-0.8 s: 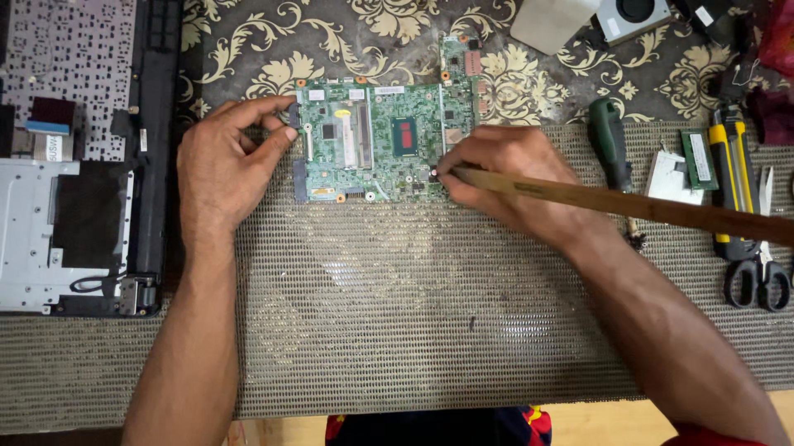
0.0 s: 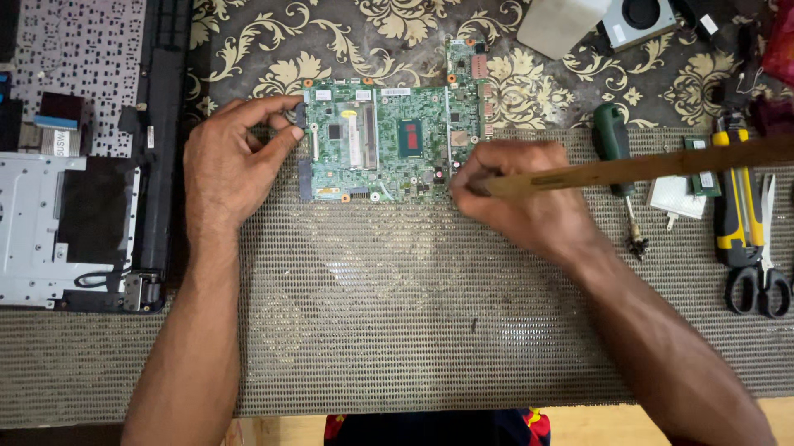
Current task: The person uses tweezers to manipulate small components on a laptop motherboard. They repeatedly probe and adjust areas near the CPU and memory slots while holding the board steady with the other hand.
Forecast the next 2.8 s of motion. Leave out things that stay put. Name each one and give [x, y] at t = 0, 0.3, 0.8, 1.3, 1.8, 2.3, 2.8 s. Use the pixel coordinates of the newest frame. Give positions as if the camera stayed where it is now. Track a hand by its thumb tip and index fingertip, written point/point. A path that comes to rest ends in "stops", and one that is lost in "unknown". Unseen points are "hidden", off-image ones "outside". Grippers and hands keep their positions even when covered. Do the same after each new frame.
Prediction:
long wooden-handled brush: [633, 168] [637, 143] [653, 149] [624, 242] [521, 178] [494, 215] [749, 71]
left hand: [295, 134]/[295, 100] [295, 135]/[295, 102] [295, 133]/[294, 100] [298, 133]/[295, 101] [296, 134]/[297, 99] [297, 136]/[297, 102] [355, 206]/[299, 74]
right hand: [453, 190]/[457, 190] [454, 198]/[461, 202] [520, 188]/[524, 170] [456, 198]/[454, 185] [462, 185]/[462, 183] [443, 221]/[442, 220] [594, 130]/[595, 142]

